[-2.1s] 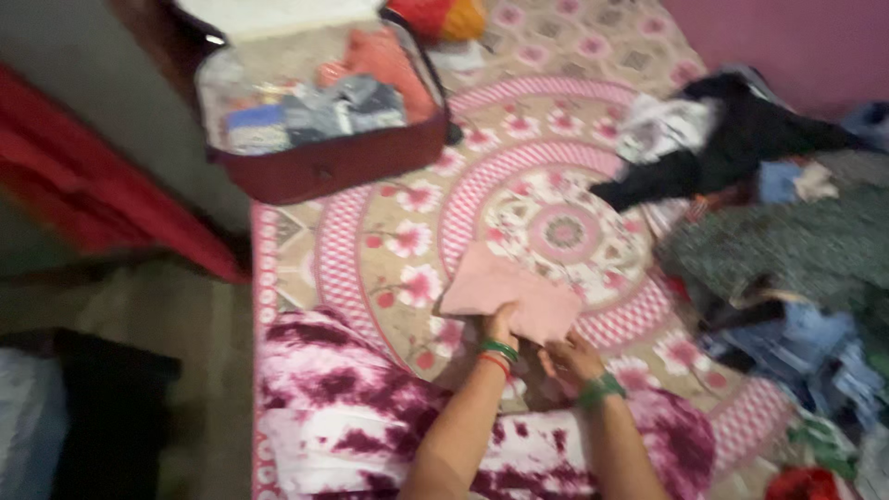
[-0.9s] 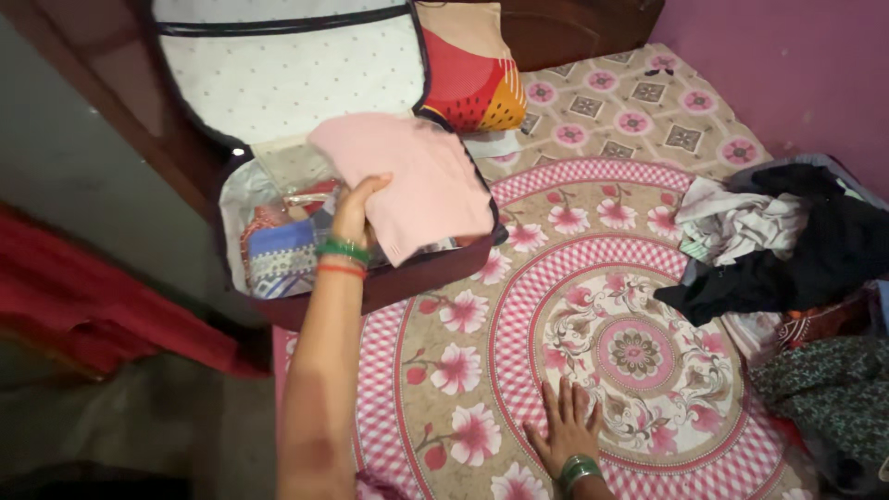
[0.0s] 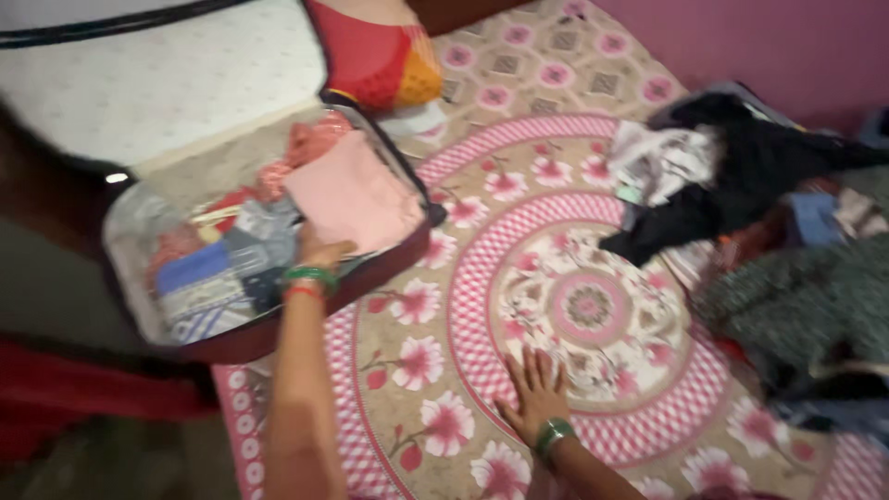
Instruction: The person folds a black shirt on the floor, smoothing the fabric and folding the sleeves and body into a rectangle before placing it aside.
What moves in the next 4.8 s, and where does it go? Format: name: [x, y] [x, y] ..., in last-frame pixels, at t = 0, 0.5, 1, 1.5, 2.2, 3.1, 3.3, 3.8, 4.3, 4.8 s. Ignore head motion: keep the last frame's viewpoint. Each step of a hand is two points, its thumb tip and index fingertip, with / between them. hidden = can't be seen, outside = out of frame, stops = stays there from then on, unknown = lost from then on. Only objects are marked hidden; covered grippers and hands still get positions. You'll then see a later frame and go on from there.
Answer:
folded pink garment: [353, 194] [381, 206] stops
black shirt: [743, 174] [743, 174] [743, 174] [743, 174] [732, 182] [763, 177] [780, 215] [601, 351] [582, 343] [605, 363]
left hand: [349, 249]/[314, 224] [431, 341]/[430, 333] [529, 456]/[501, 370] [542, 459]/[504, 367] [549, 452]/[505, 362] [545, 457]/[505, 364] [546, 453]/[508, 363] [518, 388]/[487, 372] [481, 382]/[483, 364] [575, 466]/[565, 488]
right hand: [498, 402]/[512, 356] [499, 406]/[514, 359] [574, 368]/[567, 348] [699, 258]/[713, 238] [718, 227]/[719, 226] [737, 216]/[738, 223] [715, 292]/[709, 303] outside [607, 444]/[613, 429] [623, 402]/[620, 389]

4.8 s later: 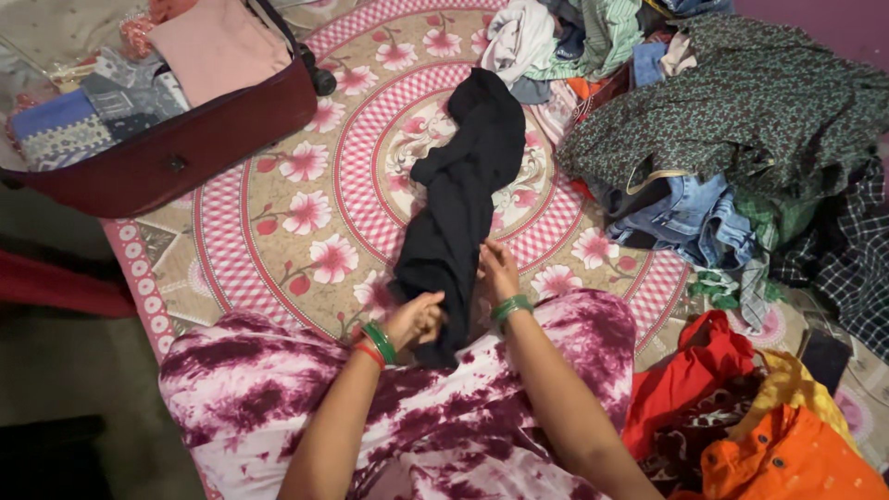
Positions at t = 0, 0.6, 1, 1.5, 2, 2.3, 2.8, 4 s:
black shirt: [458, 208] [456, 238] [452, 233] [444, 231] [424, 235] [419, 246] [383, 239] [413, 94]
left hand: [438, 301]/[431, 320] [254, 252]/[250, 246] [277, 235]/[271, 219] [390, 278]/[386, 243] [394, 283]/[388, 230] [393, 286]/[388, 267] [67, 225]/[61, 199] outside/[28, 131]
right hand: [484, 251]/[485, 244] [573, 227]/[564, 211] [564, 235]/[553, 227] [520, 241]/[518, 223] [376, 341]/[361, 299] [391, 357]/[365, 322] [587, 221]/[579, 195] [723, 132]/[719, 117]

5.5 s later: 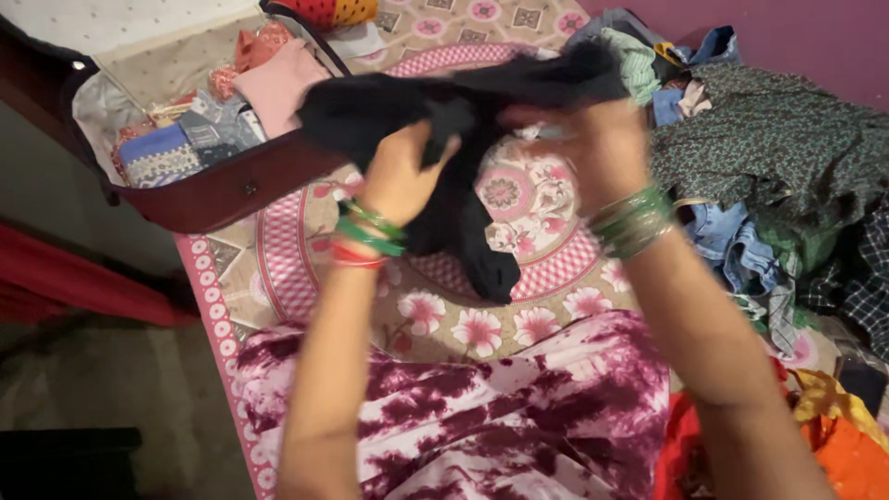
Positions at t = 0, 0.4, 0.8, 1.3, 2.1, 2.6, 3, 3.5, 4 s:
black shirt: [447, 146] [447, 137] [464, 152] [462, 154] [459, 238] [439, 234] [435, 248] [443, 238] [427, 254]
left hand: [438, 143]/[413, 124] [32, 47]/outside outside [261, 221]/[277, 195] [352, 332]/[344, 313] [467, 293]/[467, 293] [533, 345]/[526, 341] [508, 346]/[496, 330] [508, 242]/[504, 236]
right hand: [579, 93]/[548, 89] [880, 48]/[887, 20] outside [775, 163]/[762, 157] [609, 262]/[590, 269] [512, 288]/[510, 276] [562, 266]/[574, 254] [563, 258]/[582, 245] [522, 278]/[537, 259]

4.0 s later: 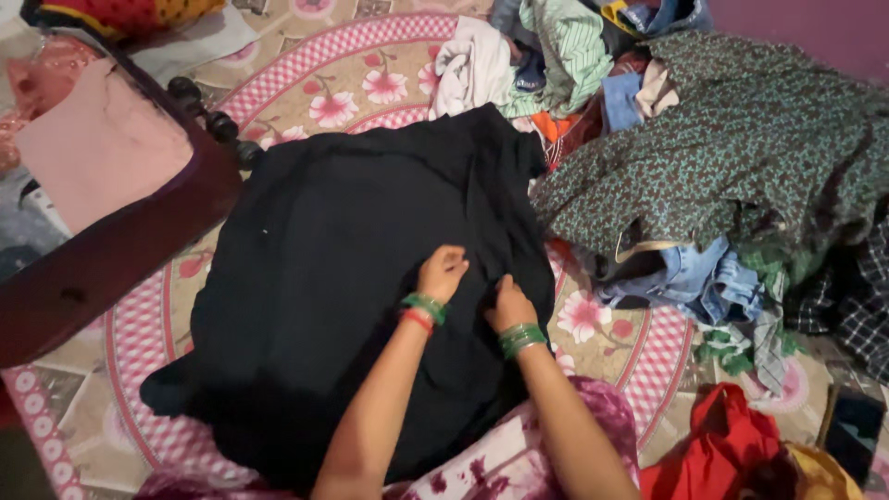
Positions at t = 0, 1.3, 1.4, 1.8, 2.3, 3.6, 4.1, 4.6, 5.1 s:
black shirt: [368, 292] [373, 315] [375, 317] [375, 353] [359, 424] outside outside outside outside
left hand: [466, 263]/[462, 254] [394, 230]/[351, 221] [370, 224]/[327, 215] [347, 327]/[346, 288] outside [488, 477]/[487, 462] [410, 447]/[410, 438] outside outside
right hand: [486, 310]/[502, 284] [449, 414]/[445, 423] [467, 372]/[465, 381] [523, 360]/[512, 357] [402, 392]/[403, 338] outside outside outside outside

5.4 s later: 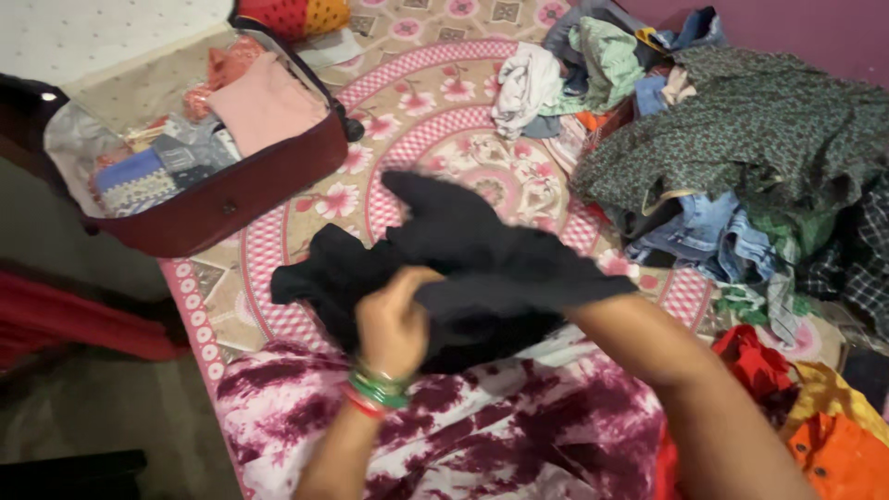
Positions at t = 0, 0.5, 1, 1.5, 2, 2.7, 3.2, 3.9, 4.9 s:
black shirt: [451, 278] [450, 272] [461, 259] [429, 287] [451, 270] [469, 277] [532, 286] [481, 219] [496, 152]
left hand: [415, 294]/[422, 281] [348, 255]/[345, 255] [351, 274]/[334, 260] [400, 274]/[399, 279] [412, 243]/[402, 226] [488, 133]/[498, 133] [543, 199]/[544, 167] [270, 190]/[305, 121] unknown
right hand: [469, 303]/[466, 270] [598, 167]/[586, 153] [622, 44]/[619, 36] [460, 279]/[466, 232] [539, 208]/[528, 194] [539, 208]/[524, 201] [500, 269]/[487, 256] [595, 237]/[574, 199] outside

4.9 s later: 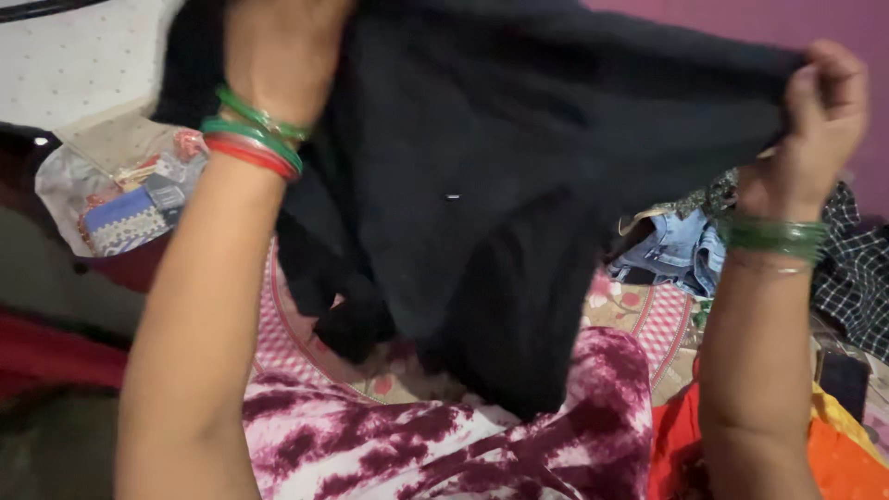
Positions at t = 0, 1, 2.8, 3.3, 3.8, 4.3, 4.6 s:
black shirt: [465, 181] [427, 208] [418, 255] [433, 271] [418, 274] stops
right hand: [808, 78]/[809, 56] [530, 274]/[526, 252] [530, 323]/[524, 302] [603, 247]/[599, 234] [498, 356]/[494, 350] [555, 321]/[562, 310] [560, 324]/[562, 310]

